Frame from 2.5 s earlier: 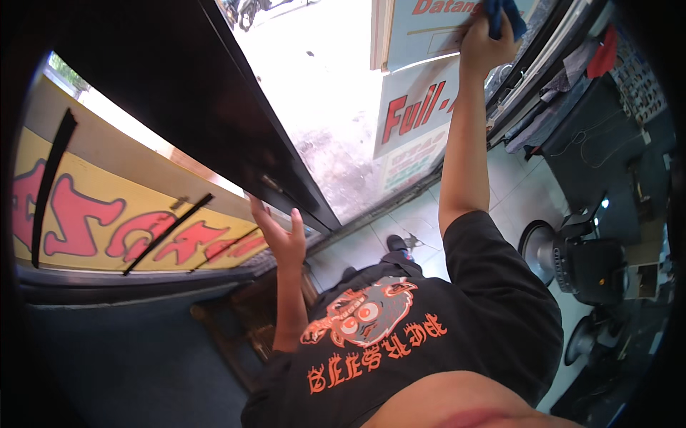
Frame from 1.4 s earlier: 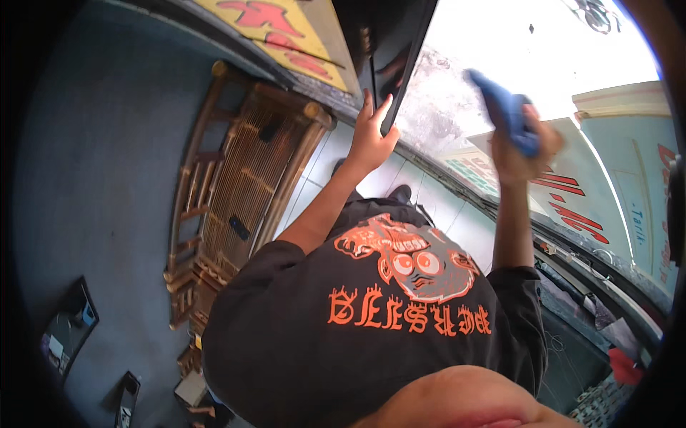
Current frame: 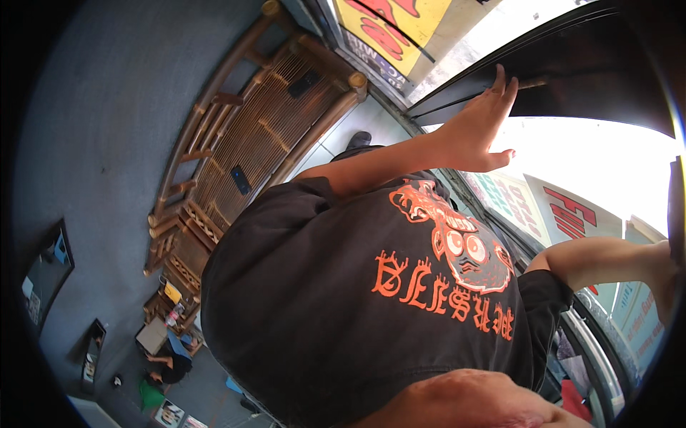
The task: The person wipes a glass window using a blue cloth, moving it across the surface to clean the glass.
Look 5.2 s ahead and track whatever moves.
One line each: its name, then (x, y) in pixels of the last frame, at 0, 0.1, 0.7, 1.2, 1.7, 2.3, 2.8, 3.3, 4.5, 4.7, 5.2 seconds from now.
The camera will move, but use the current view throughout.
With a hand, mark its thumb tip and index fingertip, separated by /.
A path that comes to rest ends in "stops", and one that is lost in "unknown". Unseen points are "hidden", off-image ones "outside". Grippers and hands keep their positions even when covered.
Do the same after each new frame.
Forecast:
blue cloth: hidden hidden hidden hidden (647, 256) hidden hidden hidden hidden hidden (642, 282)
left hand: (511, 153)/(514, 80) (509, 161)/(515, 86) (498, 153)/(512, 96) (468, 115)/(480, 61) (463, 91)/(453, 39) (460, 105)/(455, 46) (461, 108)/(460, 50) unknown

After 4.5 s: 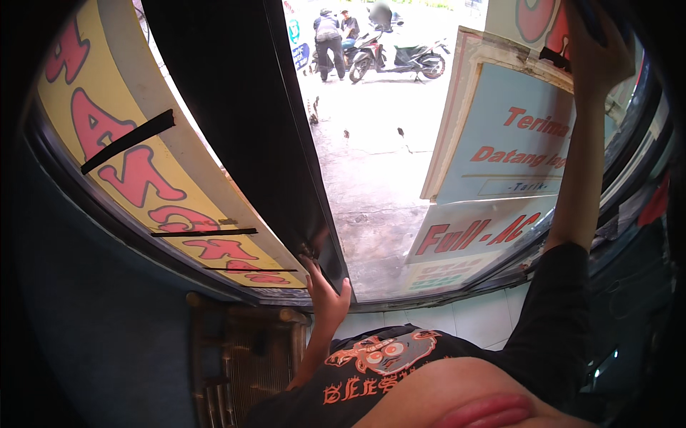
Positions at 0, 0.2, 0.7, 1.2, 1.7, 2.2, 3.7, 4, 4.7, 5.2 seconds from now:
blue cloth: (600, 21) (622, 58) (528, 170) (591, 191) (540, 241) (537, 224) (496, 216) (468, 230) (494, 203) (467, 216)
left hand: (346, 281)/(305, 257) (344, 278)/(303, 257) (341, 266)/(299, 256) (399, 255)/(352, 232) (431, 186)/(396, 156) (402, 209)/(395, 180) (395, 270)/(369, 239) (403, 270)/(372, 240) (418, 269)/(377, 241) (415, 267)/(377, 238)
right hand: (572, 6)/outside (602, 52)/(614, 50) (517, 179)/(529, 163) (575, 192)/(586, 186) (531, 247)/(537, 237) (528, 230)/(535, 219) (482, 217)/(489, 212) (459, 231)/(462, 226) (472, 207)/(479, 203) (457, 219)/(463, 214)

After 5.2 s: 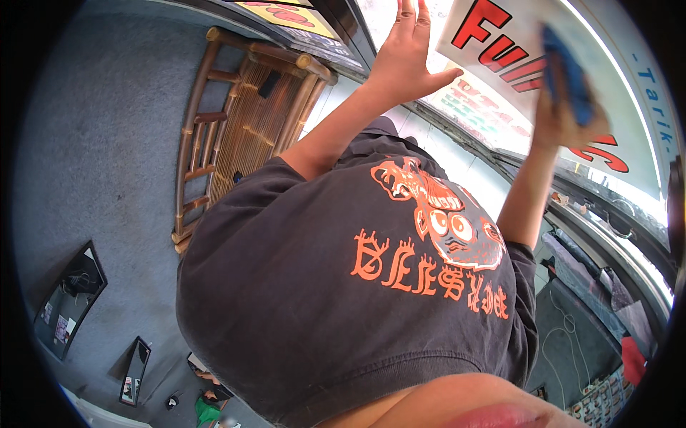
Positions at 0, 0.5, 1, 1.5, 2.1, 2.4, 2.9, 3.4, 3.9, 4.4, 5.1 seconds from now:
blue cloth: (567, 75) (542, 70) (623, 123) (533, 84) (611, 94) hidden hidden hidden hidden hidden (624, 164)
left hand: (458, 70)/outside (453, 70)/(424, 2) (445, 84)/(430, 20) (435, 82)/(436, 26) (429, 85)/(435, 29) unknown
right hand: (552, 66)/(564, 65) (525, 66)/(537, 60) (606, 102)/(627, 101) (522, 83)/(531, 72) (598, 88)/(612, 73) unknown

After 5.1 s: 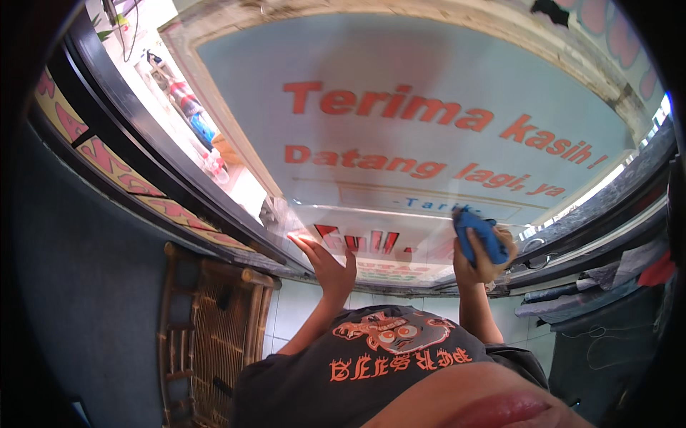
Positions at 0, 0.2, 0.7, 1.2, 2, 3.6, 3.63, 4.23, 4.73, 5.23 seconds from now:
blue cloth: (479, 235) (518, 229) (447, 239) (433, 245) (340, 261) (434, 246) (434, 245) (424, 240) (403, 240) (339, 225)
left hand: (347, 248)/(303, 234) (347, 246)/(300, 236) (384, 249)/(333, 237) (409, 265)/(376, 241) (326, 268)/(311, 257) (451, 255)/(431, 231) (450, 253)/(430, 229) (433, 229)/(400, 205) (412, 229)/(357, 226) (318, 213)/(302, 214)
right hand: (462, 229)/(472, 226) (501, 221)/(513, 218) (451, 247)/(453, 239) (435, 253)/(433, 245) (517, 229)/(511, 224) (512, 235)/(503, 232) (512, 235)/(503, 232) (510, 237)/(504, 232) (506, 239)/(498, 234) (503, 237)/(496, 231)

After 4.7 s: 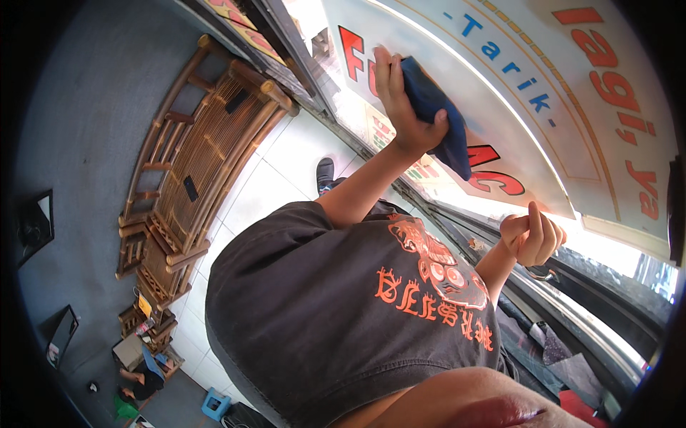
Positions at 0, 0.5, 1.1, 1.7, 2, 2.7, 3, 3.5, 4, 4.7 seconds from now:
blue cloth: (435, 113) (371, 47) (477, 110) (369, 24) (447, 72) (370, 28) (312, 26) (320, 61) (343, 14) (312, 51)
left hand: (453, 112)/(392, 61) (352, 19)/(336, 16) (465, 89)/(433, 63) outside (443, 37)/(408, 28) outside outside/(277, 3) (296, 43)/(297, 43) outside (284, 28)/(288, 26)
right hand: (536, 216)/(534, 202) (536, 212)/(535, 197) (541, 214)/(541, 199) (541, 213)/(541, 198) (540, 211)/(539, 195) (546, 211)/(544, 198) (546, 210)/(544, 197) (549, 214)/(548, 201) (558, 220)/(551, 209) (563, 231)/(555, 221)

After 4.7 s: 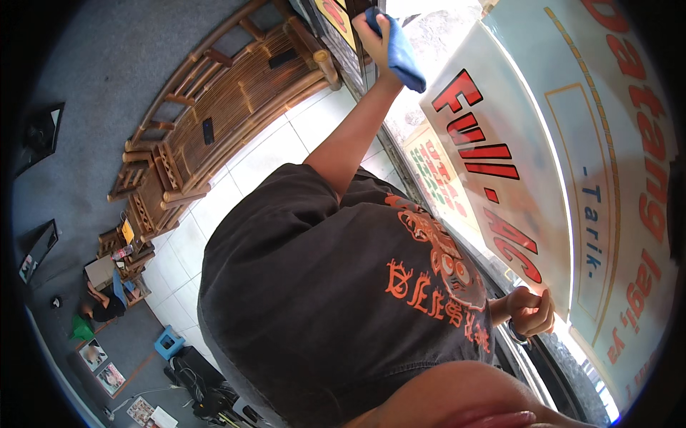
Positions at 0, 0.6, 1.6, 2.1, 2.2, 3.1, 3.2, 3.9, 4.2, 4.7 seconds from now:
blue cloth: (399, 51) (465, 25) (480, 29) (406, 56) (407, 55) (469, 8) (445, 17) outside (419, 26) (432, 18)
left hand: (383, 17)/(383, 15) outside outside (388, 24)/(386, 24) (386, 22)/(384, 24) outside (455, 13)/outside outside (413, 16)/outside (423, 3)/outside
right hand: (550, 302)/(548, 291) (553, 308)/(549, 296) (554, 315)/(552, 304) (554, 327)/(553, 314) (556, 324)/(555, 311) (553, 332)/(552, 317) (554, 331)/(551, 316) (551, 333)/(551, 319) (551, 343)/(552, 329) (556, 337)/(557, 327)

